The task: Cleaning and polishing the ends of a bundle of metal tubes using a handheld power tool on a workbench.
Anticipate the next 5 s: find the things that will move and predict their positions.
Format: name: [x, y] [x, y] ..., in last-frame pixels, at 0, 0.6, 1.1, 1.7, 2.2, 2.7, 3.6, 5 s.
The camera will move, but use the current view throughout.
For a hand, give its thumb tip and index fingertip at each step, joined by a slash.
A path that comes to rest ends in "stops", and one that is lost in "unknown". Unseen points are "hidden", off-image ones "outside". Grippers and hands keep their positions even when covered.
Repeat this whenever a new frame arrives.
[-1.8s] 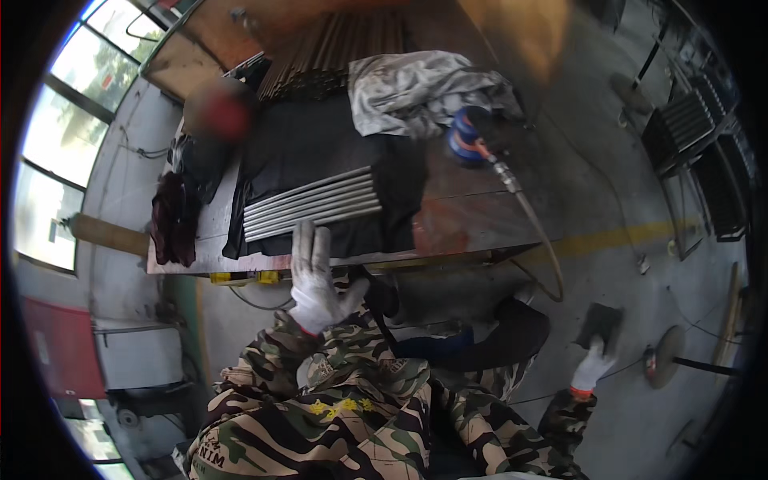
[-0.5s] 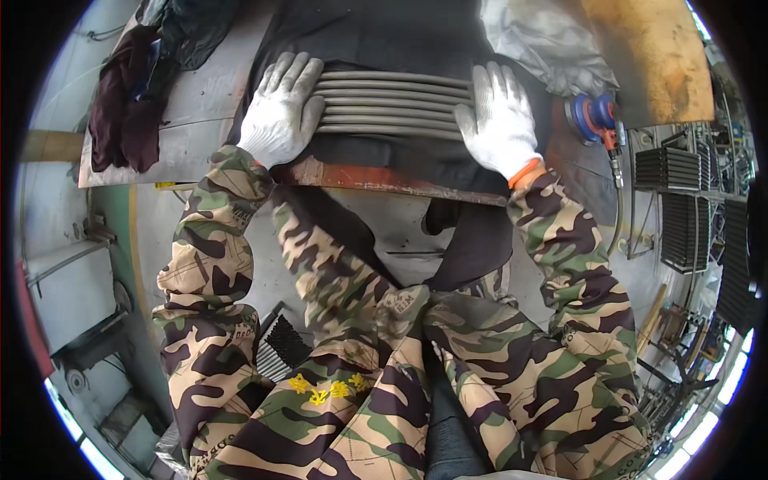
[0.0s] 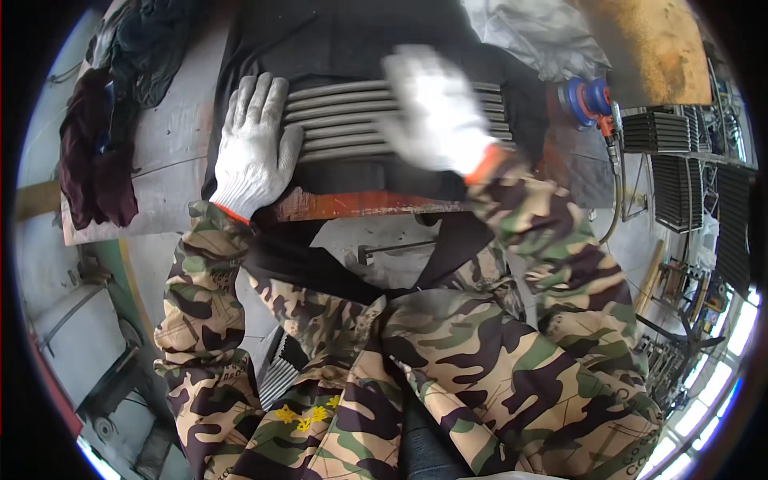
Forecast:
left hand: [294, 127]/[277, 79] [295, 157]/[278, 83] [312, 159]/[287, 86] [276, 140]/[242, 83] [313, 123]/[295, 76] [298, 142]/[288, 94] [307, 103]/[291, 61] [282, 138]/[270, 92]
right hand: [388, 117]/[397, 59] [415, 107]/[417, 61] [361, 149]/[359, 87] [266, 164]/[255, 98] [415, 115]/[427, 60] [398, 109]/[400, 60] [433, 122]/[446, 69] [407, 97]/[397, 64]

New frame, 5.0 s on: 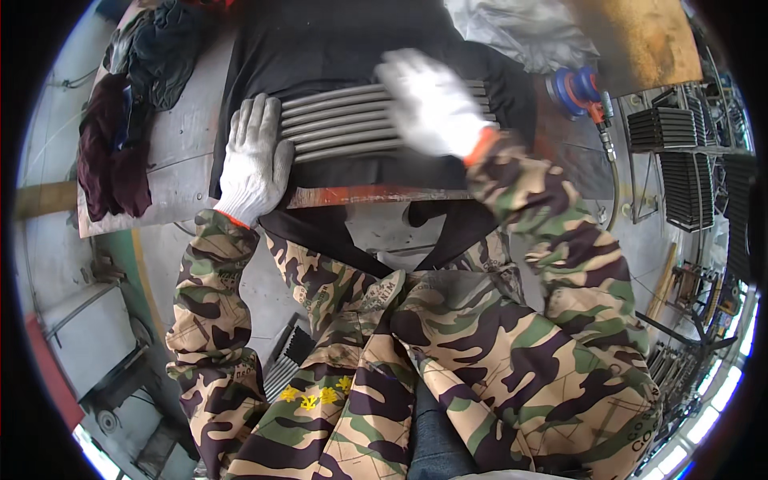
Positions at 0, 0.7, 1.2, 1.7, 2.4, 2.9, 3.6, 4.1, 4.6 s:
bundle of silver metal tubes: [372, 118] [372, 117] [377, 121] [358, 125] [359, 126] [460, 131] [469, 133] [371, 138] [339, 158]
stained white rag: [522, 30] [522, 30] [502, 8] [512, 18] [461, 83] [402, 90] [407, 98] [486, 88] [432, 106]
left hand: [283, 144]/[270, 100] [303, 155]/[282, 100] [317, 159]/[282, 103] [305, 158]/[272, 103] [296, 140]/[273, 103] [294, 148]/[283, 108] [290, 149]/[277, 110] [296, 158]/[289, 112] [291, 164]/[281, 119]
right hand: [400, 101]/[389, 69] [520, 111]/[521, 83] [486, 12]/[488, 3] outside [430, 121]/[417, 86] [309, 145]/[299, 114] [306, 155]/[299, 121] [459, 127]/[455, 92] [369, 155]/[356, 114]

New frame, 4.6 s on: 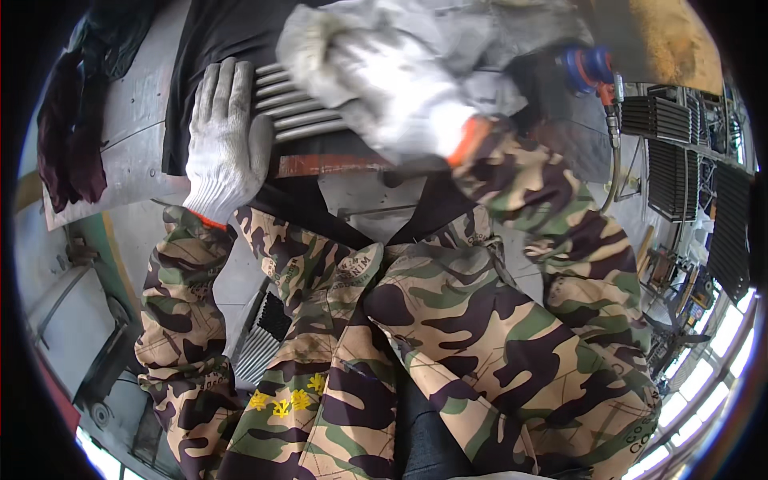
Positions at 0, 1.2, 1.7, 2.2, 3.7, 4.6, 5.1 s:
bundle of silver metal tubes: [314, 108] [355, 92] [351, 89] [352, 78] [366, 106] [531, 32] [287, 334]
stained white rag: [432, 54] outside stops
left hand: [256, 116]/[246, 64] [273, 137]/[251, 71] [262, 140]/[252, 63] [284, 129]/[257, 50] [285, 132]/[279, 108] [371, 71]/[357, 56] [298, 323]/[283, 322]
right hand: [351, 105]/[338, 57] [442, 129]/[437, 60] [452, 117]/[431, 46] [443, 115]/[440, 43] [444, 115]/[438, 89] unknown

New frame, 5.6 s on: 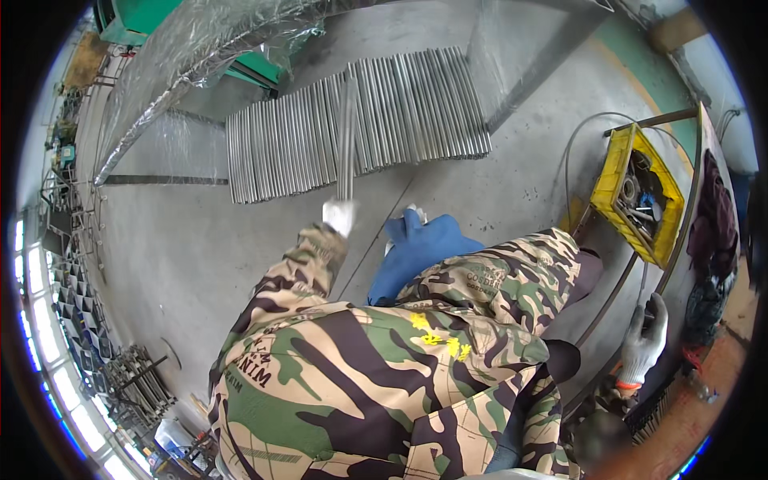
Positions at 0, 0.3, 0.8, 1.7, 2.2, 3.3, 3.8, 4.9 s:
bundle of silver metal tubes: [347, 144] [343, 119] [350, 122] [326, 129] [312, 132] hidden hidden hidden
left hand: [356, 215]/[351, 214] [355, 166]/[356, 174] [357, 169]/[350, 164] [344, 174]/[335, 170] [328, 177]/[324, 165] [511, 124]/[515, 116] [622, 270]/[637, 273] [612, 281]/[635, 286]
right hand: [643, 309]/[656, 295] [631, 324]/[642, 312] [616, 331]/[624, 322] [603, 327]/[609, 319] [604, 321]/[610, 313] [577, 366]/[591, 359] [563, 371]/[581, 371] [631, 388]/[624, 394]

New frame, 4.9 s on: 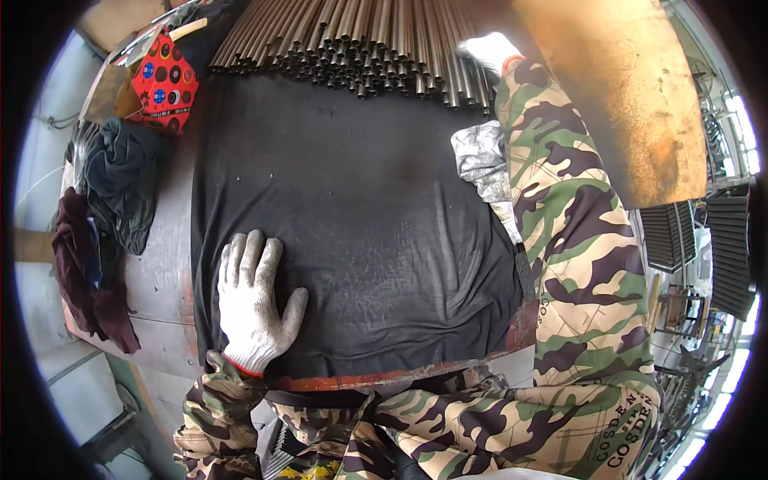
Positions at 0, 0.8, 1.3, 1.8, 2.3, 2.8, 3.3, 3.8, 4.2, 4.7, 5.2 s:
bundle of brownish metal tubes: [478, 60] [478, 67] [443, 57] [490, 50] [504, 43] [550, 15] [393, 68] [412, 185] [371, 208] [354, 244] [208, 277]
left hand: [292, 294]/[274, 242] [287, 297]/[270, 244] [263, 308]/[242, 256] [302, 296]/[277, 247] [304, 284]/[281, 241] [301, 272]/[278, 229] [509, 192]/[410, 87] [470, 259]/[433, 226] [432, 258]/[397, 201] [404, 276]/[391, 264] [195, 246]/[196, 232]
right hand: [457, 49]/[468, 51] [462, 57]/[470, 58] [422, 56]/[431, 63] [482, 65]/[485, 65] [498, 40]/[495, 46] [522, 43]/[517, 25] [370, 239]/[394, 169] [370, 280]/[385, 240] [366, 268]/[374, 228] [358, 296]/[359, 260] [458, 261]/[479, 207]

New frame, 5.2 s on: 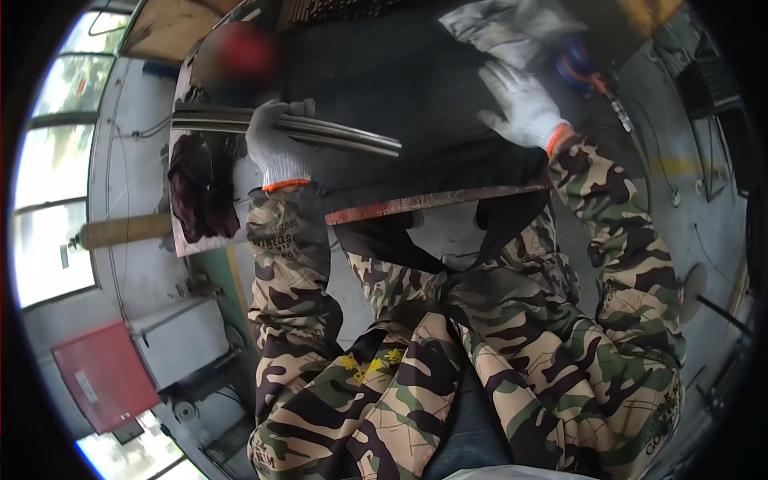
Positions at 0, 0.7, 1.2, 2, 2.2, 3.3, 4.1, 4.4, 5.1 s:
bundle of brownish metal tubes: [288, 126] [318, 176] [311, 87] [378, 92] [382, 123] [406, 121] [414, 119] stops
stained white rag: [510, 29] [510, 29] [510, 29] [510, 29] [510, 29] [510, 29] [519, 10] stops
left hand: [279, 106]/[279, 101] [307, 155]/[307, 161] [358, 96]/[348, 77] [289, 87]/[298, 87] [322, 132]/[315, 129] [370, 143]/[338, 107] [368, 163]/[335, 115] stops
right hand: [484, 113]/[487, 69] [499, 143]/[496, 98] [364, 160]/[354, 126] [467, 108]/[456, 90] [475, 109]/[462, 97] [453, 116]/[443, 66] [507, 32]/[502, 15] [468, 66]/[465, 31] [555, 51]/[565, 24]

